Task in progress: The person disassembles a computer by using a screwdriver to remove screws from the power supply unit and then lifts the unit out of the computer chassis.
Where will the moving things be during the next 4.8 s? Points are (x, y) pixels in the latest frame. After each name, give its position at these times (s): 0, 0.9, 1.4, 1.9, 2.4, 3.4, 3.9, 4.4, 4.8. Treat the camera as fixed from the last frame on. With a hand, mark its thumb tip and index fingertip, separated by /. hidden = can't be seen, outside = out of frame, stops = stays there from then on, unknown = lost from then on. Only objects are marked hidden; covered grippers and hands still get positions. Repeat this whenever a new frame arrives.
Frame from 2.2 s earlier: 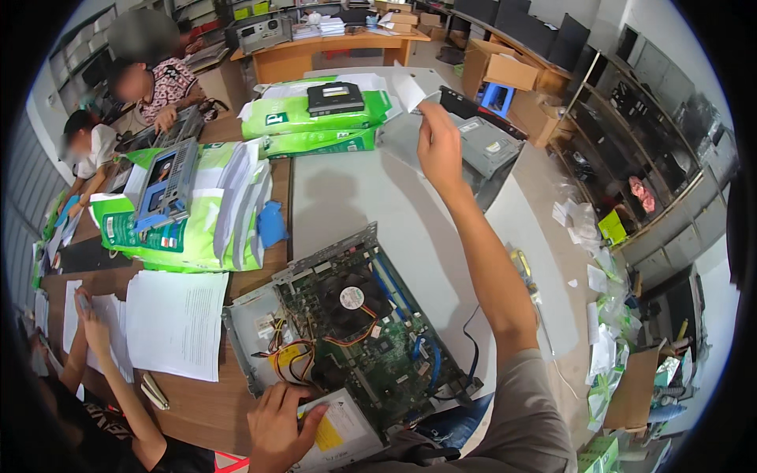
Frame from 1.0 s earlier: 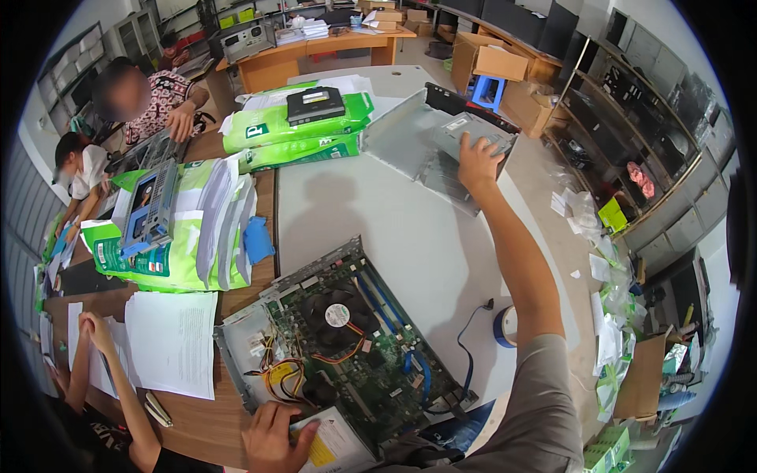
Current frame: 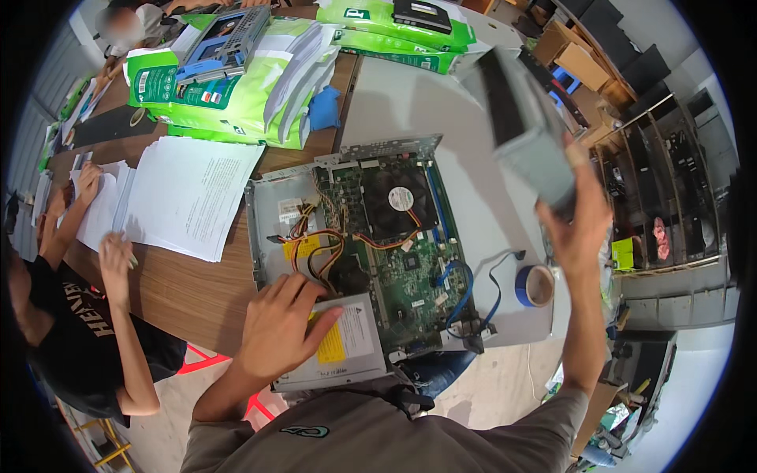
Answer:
grey optical drive in metal cage: (523, 124) (512, 248) (516, 208) (504, 193) (503, 201) stops
right hand: (542, 198)/(571, 143) (518, 308)/(539, 282) (527, 255)/(538, 214) (515, 242)/(522, 198) (537, 254)/(557, 217) (572, 282)/(571, 275) stops

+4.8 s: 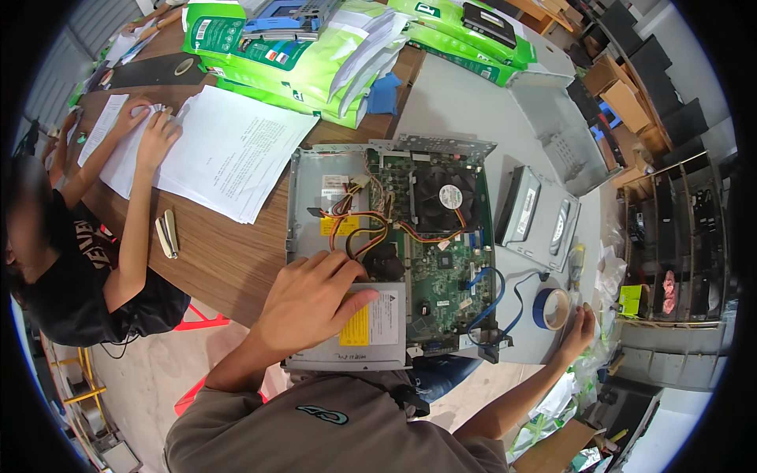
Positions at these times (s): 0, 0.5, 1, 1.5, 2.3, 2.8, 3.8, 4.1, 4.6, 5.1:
grey optical drive in metal cage: (539, 219) (539, 219) (539, 219) (539, 219) (539, 219) (543, 217) (568, 324) (551, 354) (529, 330) (515, 323)
right hand: (583, 312)/(585, 305) (582, 311)/(584, 304) (583, 312)/(585, 304) (582, 312)/(585, 305) (586, 224)/(588, 217) (570, 203)/(568, 198) (546, 350)/(592, 335) (514, 371)/(550, 366) (468, 380)/(469, 400) (617, 337)/(600, 279)

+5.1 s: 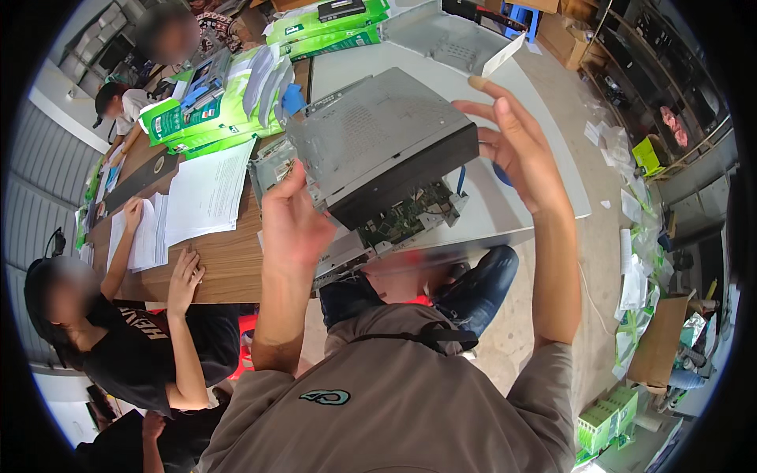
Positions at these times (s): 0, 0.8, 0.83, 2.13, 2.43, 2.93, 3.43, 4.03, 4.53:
grey optical drive in metal cage: (384, 142) (390, 155) (391, 156) (375, 170) (389, 160) (373, 147) (378, 106) (388, 154) (402, 158)
left hand: (295, 157)/(311, 138) (327, 162)/(344, 142) (327, 160)/(343, 141) (317, 159)/(314, 143) (297, 128)/(360, 144) (304, 133)/(330, 129) (316, 125)/(323, 82) (319, 116)/(350, 118) (347, 127)/(364, 129)
right hand: (505, 95)/(475, 84) (427, 125)/(429, 106) (426, 124)/(427, 106) (418, 134)/(422, 108) (422, 114)/(403, 74) (452, 41)/(416, 52) (432, 156)/(456, 75) (429, 200)/(405, 182) (472, 207)/(494, 124)

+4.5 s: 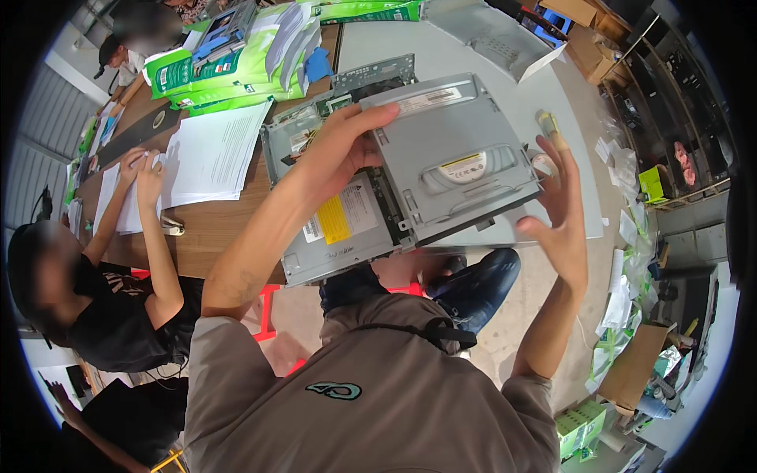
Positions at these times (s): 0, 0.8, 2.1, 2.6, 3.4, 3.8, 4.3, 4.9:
grey optical drive in metal cage: (455, 156) (428, 172) (411, 168) (415, 163) (451, 186) (465, 186) (461, 186) (495, 179)
left hand: (395, 108)/(407, 113) (382, 127)/(371, 119) (357, 108)/(356, 112) (359, 106)/(363, 115) (403, 141)/(401, 140) (400, 138)/(403, 132) (403, 139)/(407, 132) (442, 251)/(452, 136)
right hand: (515, 221)/(548, 139) (493, 194)/(497, 160) (485, 169)/(475, 149) (488, 190)/(485, 164) (532, 213)/(524, 186) (530, 218)/(534, 195) (532, 216)/(536, 188) (553, 215)/(534, 185)

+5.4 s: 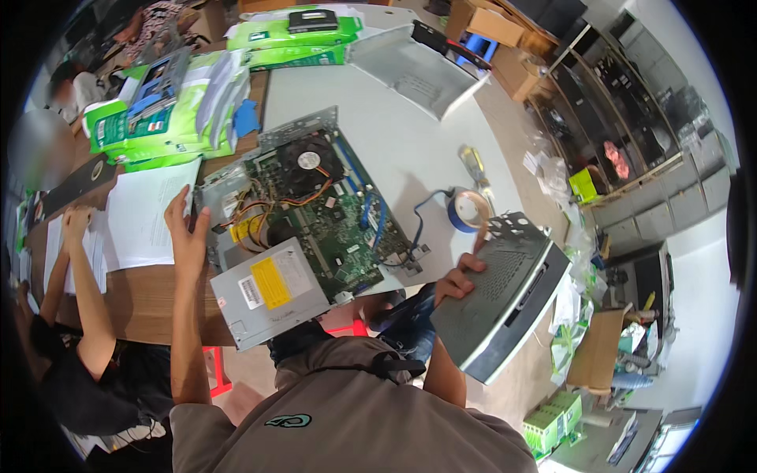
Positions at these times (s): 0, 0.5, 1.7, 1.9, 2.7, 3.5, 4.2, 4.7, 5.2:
grey optical drive in metal cage: (503, 296) (505, 317) (482, 333) (491, 330) (499, 306) (476, 287) (474, 288) (437, 282) (363, 291)
open computer chassis with motherboard and power supply: (302, 225) (303, 224) (304, 215) (314, 215) (324, 217) (351, 202) (351, 217) (338, 234) (324, 230)
left hand: (208, 212)/(192, 188) (204, 226)/(195, 192) (231, 160)/(231, 148) (242, 154)/(243, 146) (242, 210)/(242, 177) (249, 218)/(239, 199) (268, 217)/(265, 228) (283, 234)/(276, 247) (290, 236)/(284, 244)
right hand: (495, 276)/(479, 234) (465, 276)/(446, 238) (497, 292)/(482, 251) (497, 298)/(481, 260) (498, 299)/(490, 261) (502, 298)/(488, 276) (513, 316)/(518, 291) (443, 313)/(493, 291) (373, 312)/(332, 294)

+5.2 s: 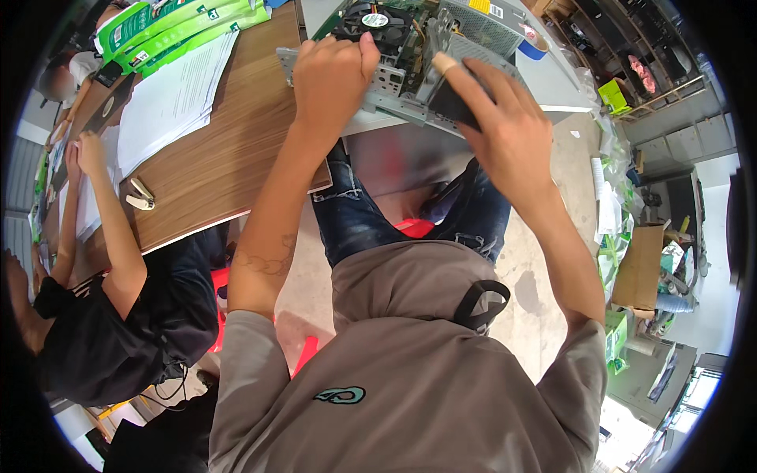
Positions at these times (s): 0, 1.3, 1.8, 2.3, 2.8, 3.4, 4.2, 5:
grey optical drive in metal cage: (473, 73) (537, 57) (452, 49) (478, 77) (470, 86) (472, 85) (473, 71) (470, 78)
open computer chassis with motherboard and power supply: (396, 59) (422, 90) stops
left hand: (370, 40)/(356, 62) (447, 12)/(425, 9) (436, 2)/(419, 7) (468, 30)/(448, 32) (462, 65)/(428, 34) (493, 70)/(446, 41) (411, 105)/(396, 83) (417, 98)/(399, 81)
right hand: (477, 119)/(443, 64) (599, 75)/(574, 57) (478, 160)/(479, 128) (516, 129)/(538, 81) (501, 125)/(523, 93) (512, 120)/(530, 103) (522, 145)/(547, 136) (524, 143)/(551, 132)

